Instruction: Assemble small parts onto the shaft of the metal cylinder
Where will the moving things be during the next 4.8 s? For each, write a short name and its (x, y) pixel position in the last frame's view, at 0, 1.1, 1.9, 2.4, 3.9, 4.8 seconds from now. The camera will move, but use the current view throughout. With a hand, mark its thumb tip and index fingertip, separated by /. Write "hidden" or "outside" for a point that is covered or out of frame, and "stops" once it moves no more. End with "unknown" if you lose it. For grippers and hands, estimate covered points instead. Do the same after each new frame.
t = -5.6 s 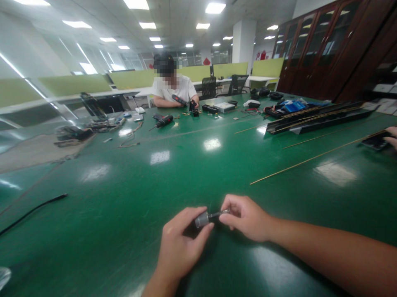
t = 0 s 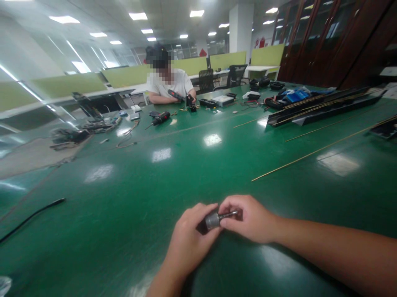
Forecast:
left hand: (220, 225)/(220, 211) (217, 225)/(213, 215) (218, 225)/(215, 215) (220, 227)/(217, 216) (219, 226)/(216, 215) (217, 224)/(214, 214)

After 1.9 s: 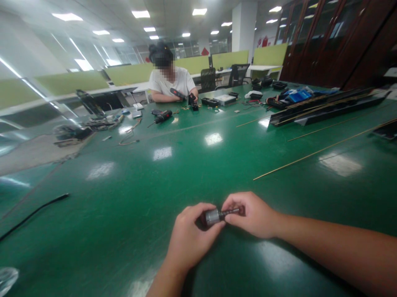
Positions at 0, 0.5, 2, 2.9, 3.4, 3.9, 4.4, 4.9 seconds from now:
metal cylinder with shaft: (213, 216) (214, 218) (214, 216) (213, 215) (213, 215) (214, 215) (211, 214) (193, 201)
left hand: (219, 222)/(216, 212) (221, 224)/(218, 214) (221, 223)/(217, 212) (219, 221)/(216, 211) (219, 220)/(216, 211) (220, 222)/(217, 212) (217, 219)/(214, 209) (202, 199)/(197, 198)
right hand: (227, 219)/(224, 216) (228, 221)/(224, 217) (227, 221)/(223, 217) (227, 218)/(223, 214) (227, 219)/(223, 215) (227, 220)/(223, 216) (227, 219)/(226, 214) (231, 186)/(235, 197)

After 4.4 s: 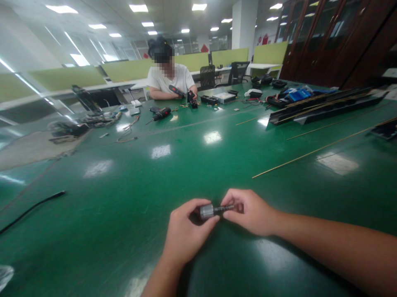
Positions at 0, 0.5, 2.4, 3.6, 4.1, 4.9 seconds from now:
metal cylinder with shaft: (209, 211) (191, 198) hidden hidden hidden hidden
left hand: (215, 216)/(212, 207) (200, 197)/(196, 195) (228, 273)/(233, 269) unknown
right hand: (226, 216)/(224, 211) (230, 184)/(233, 195) (232, 282)/(211, 247) (223, 241)/(214, 221) (224, 245)/(212, 222) (226, 214)/(220, 200)

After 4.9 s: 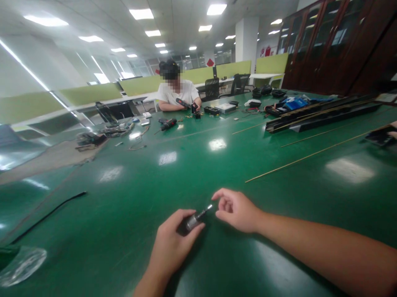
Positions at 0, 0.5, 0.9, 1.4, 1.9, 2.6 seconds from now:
metal cylinder with shaft: (194, 221) (198, 224) (201, 223) stops
left hand: (201, 224)/(196, 216) (203, 230)/(201, 219) (206, 231)/(206, 220) stops
right hand: (218, 213)/(213, 201) (216, 226)/(211, 212) (214, 228)/(208, 217) (215, 227)/(213, 221) stops

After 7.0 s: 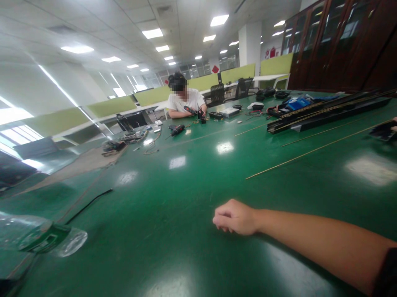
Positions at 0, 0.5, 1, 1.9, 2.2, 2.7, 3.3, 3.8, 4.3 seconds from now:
right hand: (212, 222)/(220, 231) (212, 224)/(220, 231) (213, 223)/(219, 227) (220, 215)/(214, 206) (219, 215)/(214, 208) (219, 217)/(215, 211) (216, 216)/(216, 213) stops

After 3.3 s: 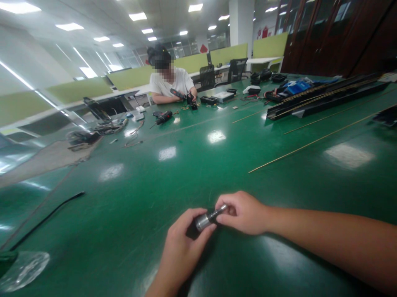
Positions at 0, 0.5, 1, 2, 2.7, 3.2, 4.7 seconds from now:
right hand: (219, 220)/(218, 217) (217, 221)/(219, 218) (217, 220)/(220, 219) (217, 217)/(218, 215) (219, 215)/(219, 213) (219, 204)/(226, 214) (222, 192)/(227, 208)

